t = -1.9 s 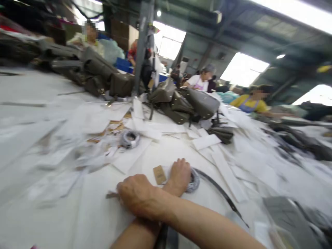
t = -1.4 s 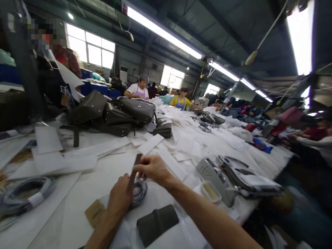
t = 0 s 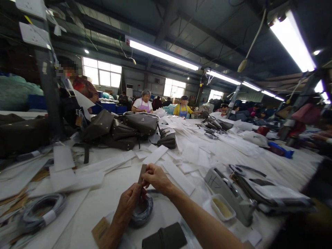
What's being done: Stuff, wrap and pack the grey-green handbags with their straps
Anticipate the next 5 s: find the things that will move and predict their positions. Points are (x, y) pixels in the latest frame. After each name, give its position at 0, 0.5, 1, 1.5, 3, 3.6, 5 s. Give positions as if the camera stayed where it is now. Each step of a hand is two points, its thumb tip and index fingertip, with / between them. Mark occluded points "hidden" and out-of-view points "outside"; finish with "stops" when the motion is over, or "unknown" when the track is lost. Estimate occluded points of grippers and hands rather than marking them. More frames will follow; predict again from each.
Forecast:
coiled grey strap in plastic: (142, 210) (139, 213) (139, 213) (138, 212) (141, 206) (142, 206) (148, 204)
small brown strip: (142, 175) (139, 187) (138, 181) (134, 185) hidden hidden hidden
left hand: (140, 183)/(144, 190) (137, 183)/(143, 189) (134, 181)/(141, 185) (130, 182)/(139, 188) (135, 200)/(139, 191) (137, 196)/(139, 188) (150, 184)/(147, 187)
right hand: (140, 177)/(141, 173) (140, 180)/(138, 178) (136, 180)/(137, 175) (155, 160)/(160, 153) (141, 206)/(143, 214) (140, 194)/(136, 197) (147, 190)/(147, 191)

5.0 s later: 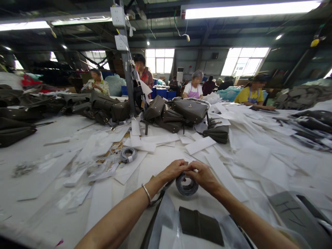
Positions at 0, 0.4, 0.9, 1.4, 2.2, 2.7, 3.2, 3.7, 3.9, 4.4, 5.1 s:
piece of clear tape: hidden hidden hidden hidden hidden hidden hidden hidden hidden outside (202, 177)
left hand: (191, 168)/(187, 170) (191, 170)/(186, 172) (191, 177)/(186, 171) (188, 179)/(187, 173) (187, 175)/(187, 171) (187, 174)/(186, 172) (189, 172)/(185, 171) (191, 173)/(186, 170) (191, 173)/(186, 170) (190, 172)/(185, 169) (187, 174)/(187, 173)
right hand: (187, 172)/(187, 172) (189, 178)/(192, 173) (190, 175)/(190, 179) (192, 175)/(187, 176) (189, 173)/(186, 172) (190, 175)/(186, 174) (277, 194)/(268, 189) outside outside outside (208, 184)/(213, 181)

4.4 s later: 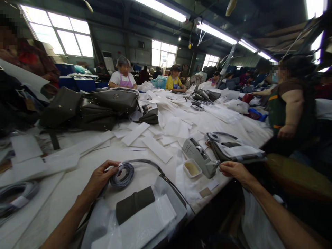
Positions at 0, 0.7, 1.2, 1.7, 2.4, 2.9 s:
coiled grey strap in plastic: (122, 175) (118, 178) (112, 182) (116, 180) (121, 180) (123, 177)
piece of clear tape: (217, 165) (125, 166) (116, 170) (116, 169) hidden hidden
left hand: (119, 167)/(117, 166) (118, 171)/(119, 169) (116, 172)/(117, 170) (115, 172)/(114, 163) (104, 169)/(105, 156) (103, 188)/(105, 182)
right hand: (217, 165)/(219, 167) (128, 169)/(138, 163) (115, 169)/(126, 168) (121, 171)/(115, 164) (121, 177)/(117, 166) (184, 240)/outside

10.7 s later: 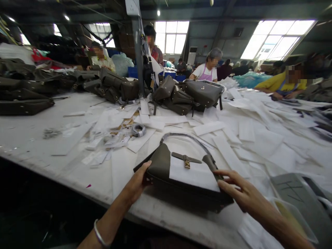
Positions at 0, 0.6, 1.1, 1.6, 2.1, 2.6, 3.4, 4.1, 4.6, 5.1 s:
grey-green handbag with gold clasp: (184, 176) (186, 187) (192, 182) (192, 178) (191, 178) (192, 183) (188, 179) (188, 176) (186, 176) (189, 178)
white foam strip: (230, 156) (230, 156) (230, 156) (230, 156) (230, 156) (230, 156) (230, 156) (230, 156) (227, 155) (228, 139)
left hand: (151, 160)/(154, 166) (172, 206)/(179, 181) (190, 214)/(191, 189) (181, 184)/(188, 183) (175, 184)/(179, 189) (188, 217)/(192, 195) (174, 188)/(177, 189) (191, 192)/(190, 185) (188, 188)/(186, 183) (186, 198)/(190, 192)
right hand: (220, 179)/(215, 173) (195, 218)/(179, 198) (217, 197)/(200, 187) (206, 186)/(198, 182) (202, 193)/(193, 183) (200, 212)/(193, 181) (205, 192)/(203, 198) (206, 197)/(212, 195) (225, 157)/(228, 162) (232, 152)/(233, 144)

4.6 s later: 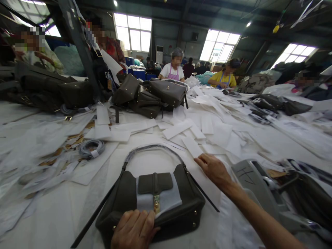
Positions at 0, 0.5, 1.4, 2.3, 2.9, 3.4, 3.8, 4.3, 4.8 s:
grey-green handbag with gold clasp: (153, 204) (156, 207) (156, 208) (159, 205) (159, 195) (158, 194) (160, 193) (155, 197) (155, 193)
white foam strip: (197, 154) (194, 139) (152, 210) (157, 208) (158, 194) (157, 199) (157, 197) stops
left hand: (155, 224)/(154, 213) (151, 247)/(158, 229) (149, 246)/(147, 218) (155, 238)/(162, 217) (155, 218)/(162, 204) (157, 220)/(165, 204) (157, 224)/(168, 206) (165, 219)/(172, 204) (166, 217)/(173, 204)
right hand: (194, 161)/(198, 165) (199, 155)/(199, 145) (170, 234)/(157, 213) (172, 234)/(162, 213) (176, 211)/(163, 200) (183, 206)/(171, 197) (181, 211)/(171, 197) (176, 212)/(169, 196) (244, 205)/(239, 194)

